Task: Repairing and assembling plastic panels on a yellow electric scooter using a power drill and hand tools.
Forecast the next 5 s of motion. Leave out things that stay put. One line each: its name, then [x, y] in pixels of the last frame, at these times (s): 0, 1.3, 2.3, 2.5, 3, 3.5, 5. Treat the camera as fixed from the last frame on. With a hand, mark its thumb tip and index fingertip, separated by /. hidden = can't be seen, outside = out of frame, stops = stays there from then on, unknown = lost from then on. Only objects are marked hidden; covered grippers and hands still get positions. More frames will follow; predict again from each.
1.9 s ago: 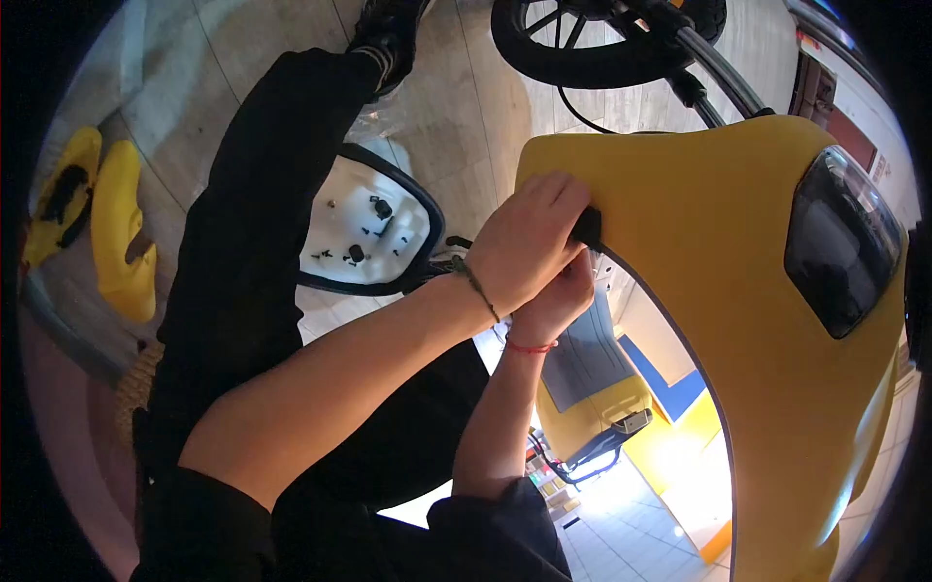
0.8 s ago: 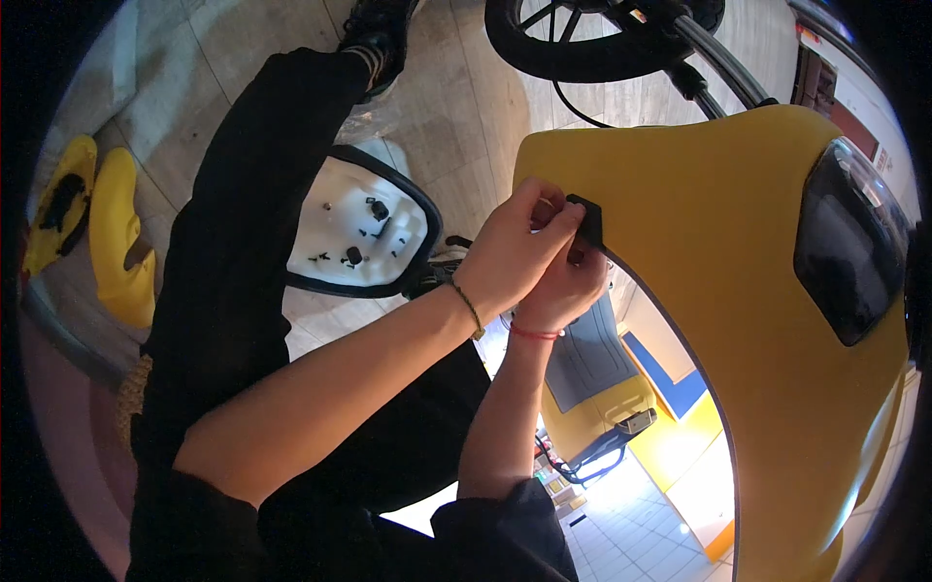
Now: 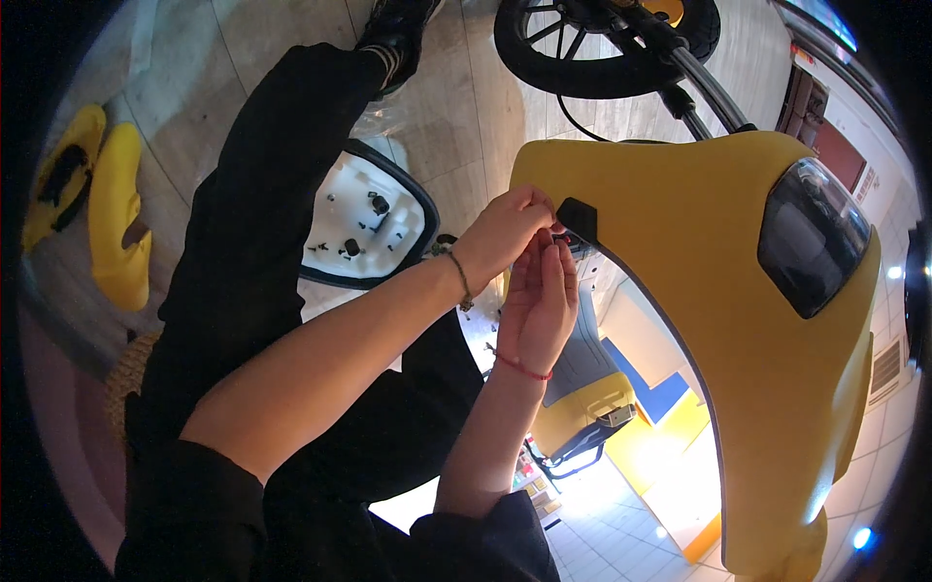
left hand: [551, 208]/[558, 214] [562, 227]/[561, 229] [565, 206]/[567, 209] [567, 206]/[568, 212] [562, 201]/[561, 208] [565, 220]/[564, 214] [568, 215]/[566, 207]
right hand: [558, 254]/[555, 236] [576, 243]/[570, 241] [579, 238]/[575, 245] [580, 235]/[573, 244] [580, 234]/[575, 242] [578, 233]/[573, 240] [572, 236]/[580, 234]

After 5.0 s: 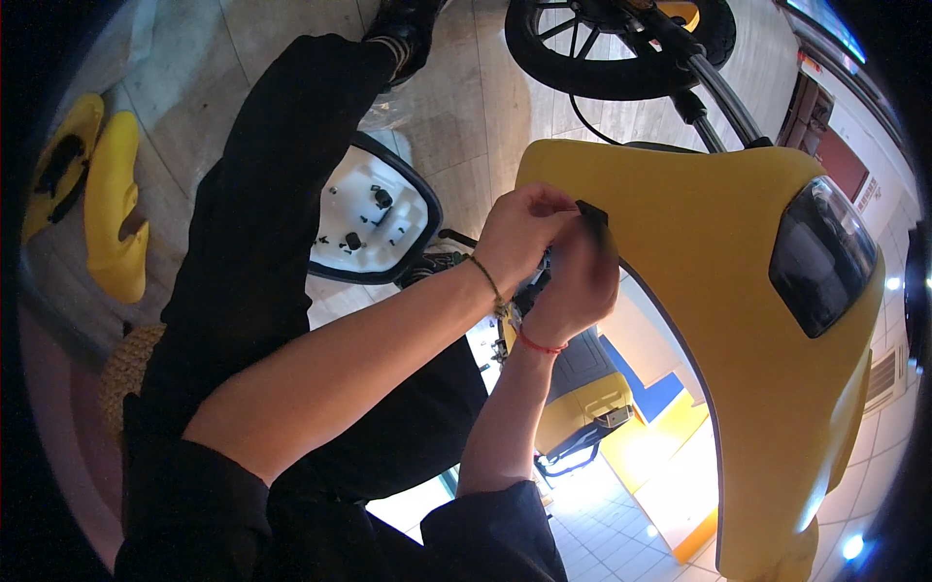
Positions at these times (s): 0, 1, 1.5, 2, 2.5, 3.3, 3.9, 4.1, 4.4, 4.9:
black cordless power drill: hidden hidden hidden hidden hidden [569, 271] [546, 266] [487, 300] [383, 373] [221, 160]
left hand: [576, 216]/[574, 209] [582, 224]/[580, 216] [585, 220]/[582, 219] [577, 217]/[578, 210] [569, 203]/[573, 204] [523, 190]/[529, 205] [491, 273]/[482, 259] [479, 333]/[463, 302] [469, 340]/[465, 299] [449, 272]/[446, 270]
right hand: [579, 237]/[587, 236] [591, 240]/[586, 243] [587, 240]/[588, 238] [585, 239]/[589, 237] [583, 238]/[589, 234] [528, 298]/[532, 298] [533, 277]/[543, 277] [478, 299]/[485, 294] [417, 322]/[450, 314] [538, 278]/[558, 268]

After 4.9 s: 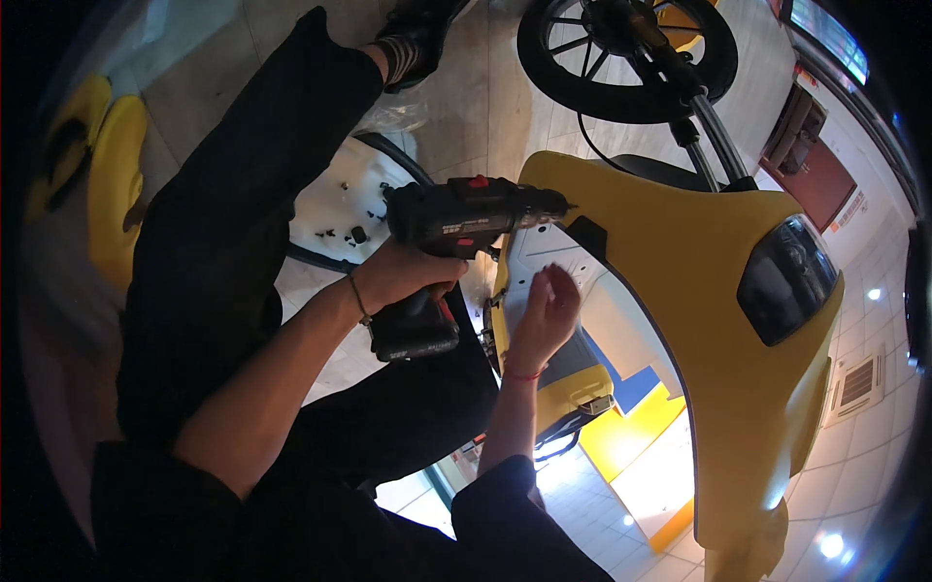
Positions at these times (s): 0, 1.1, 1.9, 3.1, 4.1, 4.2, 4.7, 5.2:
black cordless power drill: [444, 240] [468, 220] [460, 223] [456, 215] [449, 204] stops
left hand: [463, 273]/[458, 270] [461, 285]/[474, 274] [462, 287]/[475, 277] stops
right hand: [536, 278]/[554, 270] [577, 249]/[581, 246] stops

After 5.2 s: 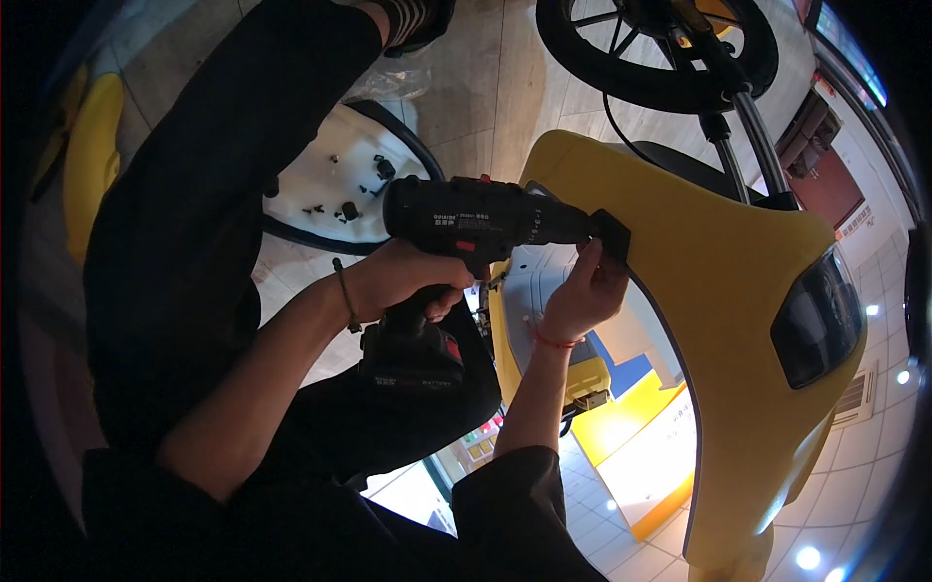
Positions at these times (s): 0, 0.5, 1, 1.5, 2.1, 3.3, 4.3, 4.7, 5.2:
black cordless power drill: [453, 243] [459, 245] [460, 249] [467, 249] [471, 258] [482, 264] [326, 224] [297, 273] [399, 425]
left hand: [467, 283]/[479, 275] [475, 287]/[482, 278] [482, 290]/[487, 288] [491, 292]/[495, 289] [502, 301]/[503, 307] [518, 298]/[515, 309] [370, 257]/[378, 257] [304, 304]/[315, 292] [370, 460]/[384, 414]
right hand: [595, 245]/[596, 246] [597, 248]/[607, 240] [599, 250]/[605, 245] [597, 247]/[605, 244] [601, 248]/[606, 244] [600, 245]/[604, 235] [600, 187]/[567, 198] [408, 308]/[410, 281] [318, 446]/[342, 418]

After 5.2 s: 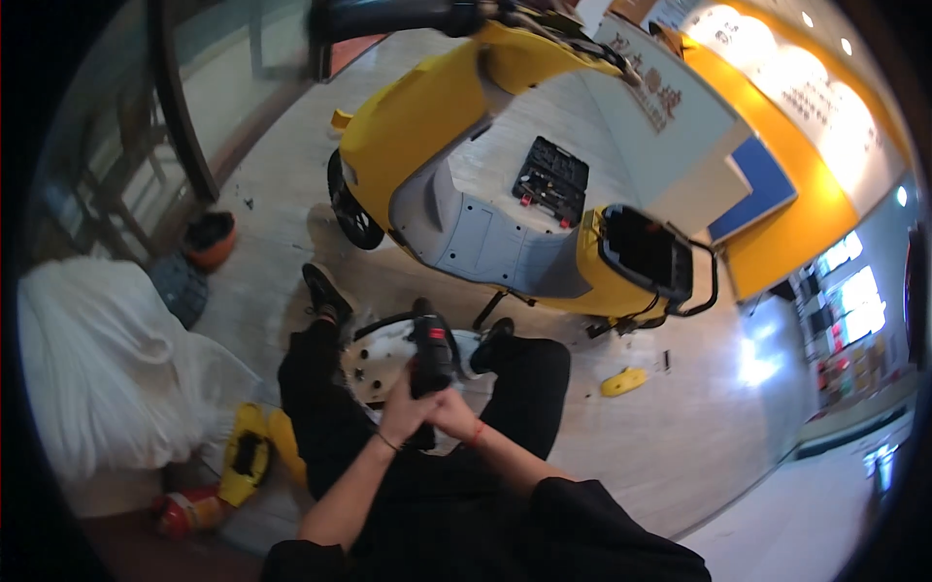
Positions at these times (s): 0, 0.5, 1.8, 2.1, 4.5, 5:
black cordless power drill: [430, 361] [480, 385] [458, 369] [456, 369] [476, 379] [473, 386]
left hand: [440, 393]/[428, 369] [381, 418]/[380, 408] [540, 197]/[542, 183] [441, 114]/[423, 58] unknown
right hand: [413, 411]/[408, 385] [466, 387]/[460, 381] [447, 378]/[446, 377] [450, 378]/[445, 370] [441, 372]/[432, 371] [464, 393]/[459, 391]

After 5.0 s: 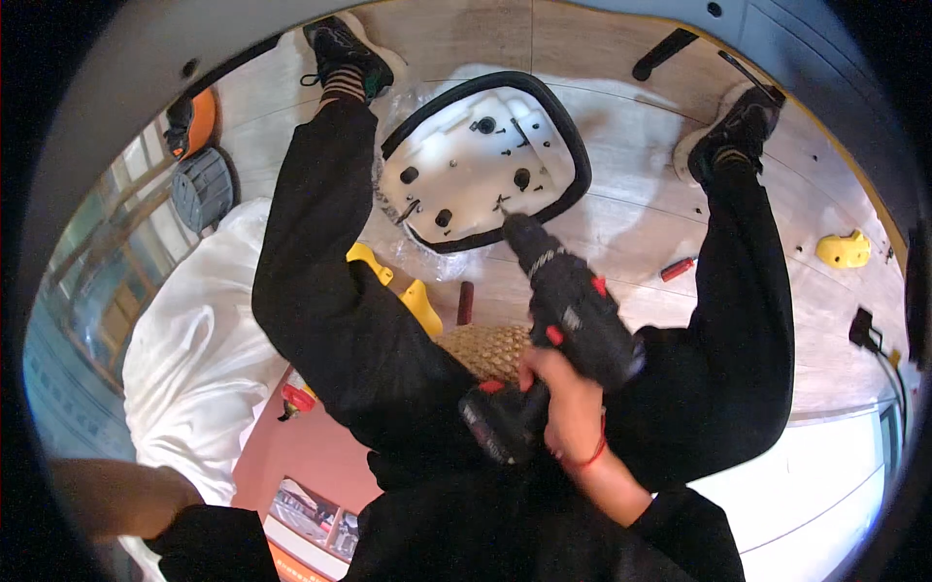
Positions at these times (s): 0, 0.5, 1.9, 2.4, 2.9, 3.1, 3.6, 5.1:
black cordless power drill: [565, 335] [628, 306] [424, 278] [416, 263] [434, 252] [452, 239] [463, 210] outside
right hand: [533, 365]/[526, 355] [611, 294]/[609, 285] outside unknown

